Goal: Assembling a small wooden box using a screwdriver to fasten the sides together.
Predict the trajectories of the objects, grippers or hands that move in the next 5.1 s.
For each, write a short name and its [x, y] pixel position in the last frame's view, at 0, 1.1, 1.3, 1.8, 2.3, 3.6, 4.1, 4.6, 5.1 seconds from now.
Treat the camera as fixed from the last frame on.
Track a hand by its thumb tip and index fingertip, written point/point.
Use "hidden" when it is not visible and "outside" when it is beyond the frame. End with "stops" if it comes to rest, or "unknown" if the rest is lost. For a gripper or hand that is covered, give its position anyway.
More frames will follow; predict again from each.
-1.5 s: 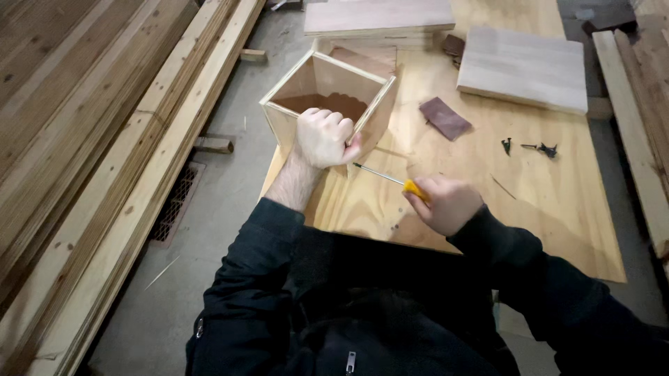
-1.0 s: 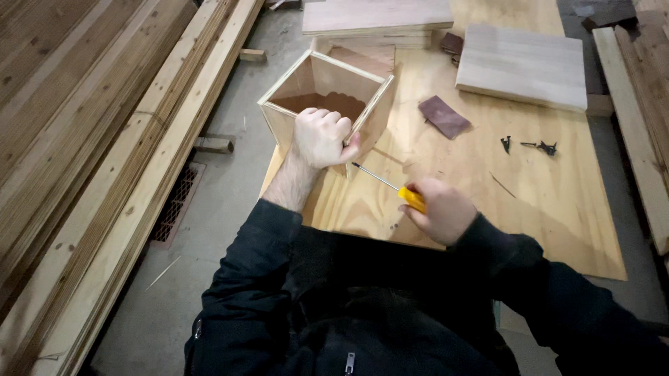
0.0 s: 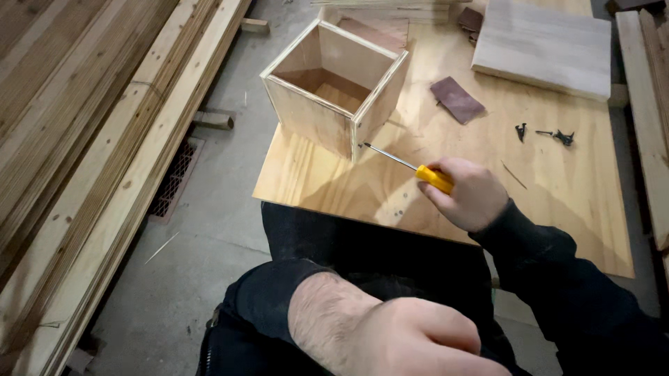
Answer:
yellow-handled screwdriver: [421, 171] [409, 175] [410, 175] [407, 173] stops
left hand: outside/[498, 374] [369, 122]/[347, 115] [365, 119]/[344, 121] [363, 115]/[346, 119] stops
right hand: [421, 184]/[428, 171] [413, 189]/[418, 171] [412, 189]/[418, 173] [409, 186]/[415, 171] [406, 183]/[407, 186] [409, 181]/[418, 169] [415, 180]/[418, 170] [411, 169]/[410, 181] [417, 178]/[419, 170]

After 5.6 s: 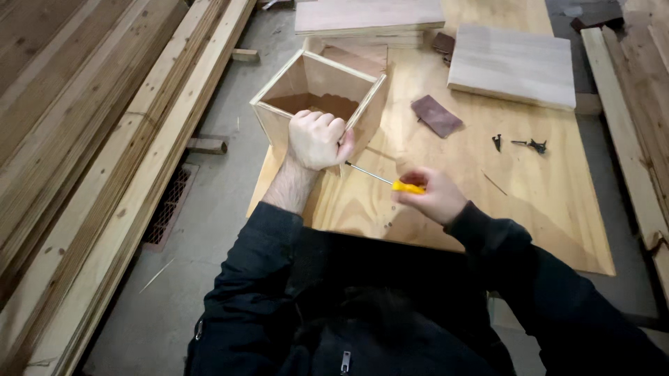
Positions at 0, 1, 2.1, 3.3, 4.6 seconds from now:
small plywood box: [319, 106] [318, 105] [316, 107] [318, 106] [338, 103]
yellow-handled screwdriver: [396, 185] [394, 191] [399, 187] [468, 165] [468, 165]
left hand: [348, 132]/[333, 138] [348, 130]/[334, 136] [348, 134]/[332, 139] [344, 127]/[327, 141] [325, 111]/[309, 131]
right hand: [394, 197]/[400, 180] [389, 194]/[406, 198] [409, 199]/[433, 198] [507, 133]/[502, 127] [499, 134]/[498, 123]

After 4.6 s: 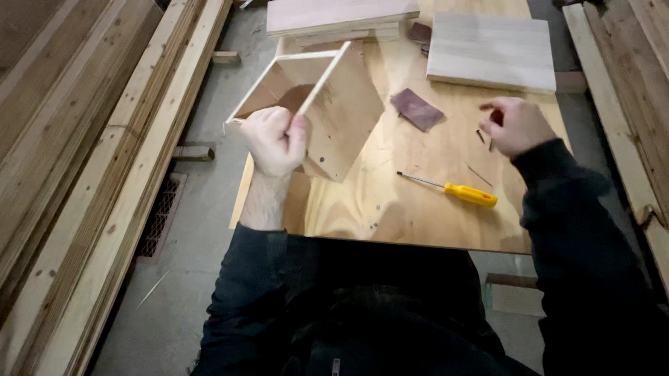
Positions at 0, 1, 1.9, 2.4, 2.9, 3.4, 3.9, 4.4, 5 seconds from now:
small plywood box: [314, 108] [357, 116] [344, 112] [342, 112] [333, 109] [311, 101] [301, 109] [324, 122] [326, 125]
black screw: [322, 160] [320, 162] [308, 159] [305, 161] [294, 158] [277, 151] [253, 149] [271, 138] [295, 133]
left hand: [301, 117]/[286, 139] [291, 109]/[288, 137] [274, 108]/[277, 133] [270, 110]/[273, 135] [258, 111]/[261, 136] [239, 111]/[245, 124] [224, 113]/[232, 118] [253, 100]/[252, 105] [267, 101]/[265, 107]
right hand: [484, 125]/[482, 113] [427, 176]/[418, 159] [421, 182]/[405, 155] [419, 183]/[403, 145] [406, 196]/[396, 188] [412, 206]/[417, 201] [429, 209]/[431, 205] [419, 194]/[414, 180] [325, 141]/[330, 141]

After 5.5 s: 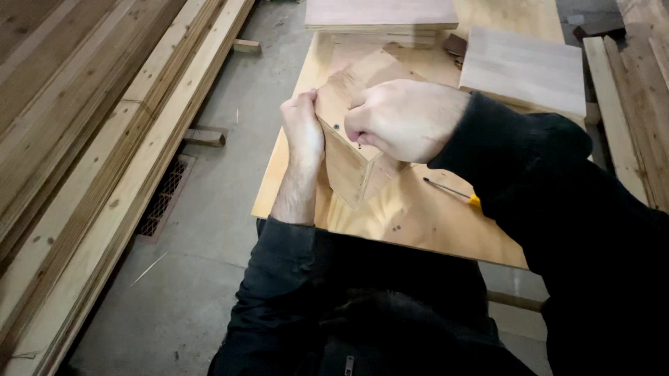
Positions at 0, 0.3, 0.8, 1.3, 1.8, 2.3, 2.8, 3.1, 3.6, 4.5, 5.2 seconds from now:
small plywood box: [362, 127] [362, 128] [361, 128] [361, 128] [362, 127] [362, 128] [362, 127] [362, 127] [362, 126] [362, 127] [376, 121]
left hand: [315, 93]/[325, 104] [315, 94]/[324, 106] [314, 93]/[322, 107] [310, 94]/[321, 107] [310, 91]/[319, 105] [310, 92]/[318, 106] [310, 92]/[318, 107] [309, 93]/[318, 107] [310, 93]/[318, 107] [306, 93]/[315, 105] [311, 97]/[304, 119]
right hand: [360, 139]/[367, 138] [359, 144]/[367, 143] [350, 141]/[376, 139] [356, 145]/[382, 144] [370, 139]/[371, 141] [370, 134]/[383, 140] [365, 149]/[368, 136] [359, 147]/[375, 143] [346, 153]/[378, 139] [364, 129]/[386, 140] [493, 222]/[504, 200]

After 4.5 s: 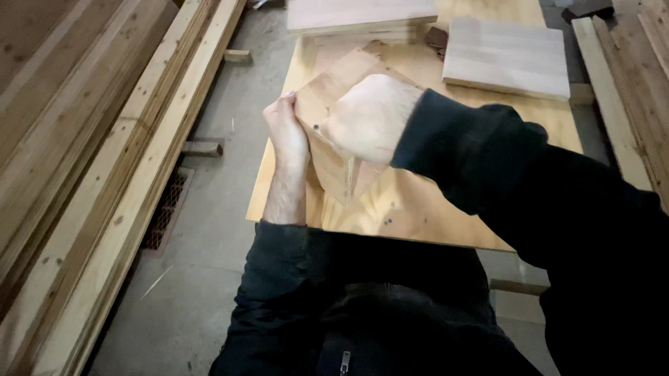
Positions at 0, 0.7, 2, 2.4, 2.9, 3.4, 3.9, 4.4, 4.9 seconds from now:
small plywood box: [347, 125] [358, 117] [339, 115] stops
yellow-handled screwdriver: [432, 180] [432, 180] [441, 209] [432, 210] [427, 211] [431, 206] [435, 204] [427, 212] [426, 213]
black screw: [316, 126] [322, 136] hidden hidden hidden [357, 169] [360, 169] hidden hidden
black screw: hidden [349, 154] [370, 189] [369, 189] [366, 191] [366, 185] [369, 185] [367, 192] [368, 192]
left hand: [290, 96]/[300, 107] [292, 99]/[287, 122] [370, 147]/[351, 154] [370, 145]/[352, 153] [366, 145]/[348, 155] [355, 131]/[336, 144] [359, 133]/[342, 145] [366, 145]/[349, 154] [367, 148]/[350, 157]
right hand: [345, 126]/[366, 135] [485, 209]/[495, 186] [432, 228]/[438, 210] [427, 231]/[432, 210] [422, 222]/[426, 217] [425, 219]/[434, 204] [427, 216]/[432, 213] [422, 229]/[423, 211] [421, 227]/[426, 214]

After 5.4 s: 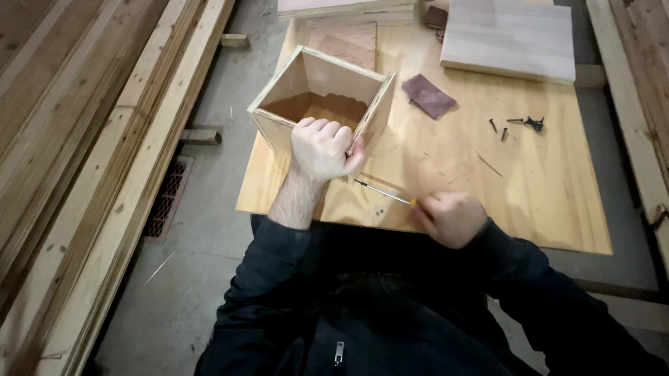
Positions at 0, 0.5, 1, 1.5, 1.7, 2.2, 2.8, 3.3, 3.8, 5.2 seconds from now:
left hand: [357, 139]/[340, 148] [360, 138]/[341, 146] [360, 140]/[341, 147] [359, 138]/[340, 147] [360, 138]/[341, 146] [360, 138]/[342, 145] [359, 139]/[341, 146] [362, 137]/[342, 146] [392, 176]/[378, 165] [354, 169]/[322, 140]
right hand: [415, 211]/[427, 207] [418, 215]/[425, 200] [415, 215]/[419, 195] [417, 206]/[428, 195] [426, 217]/[427, 198] [417, 217]/[420, 197] [410, 220]/[414, 198] [411, 214]/[416, 205] [416, 211]/[417, 199] [434, 221]/[435, 199]

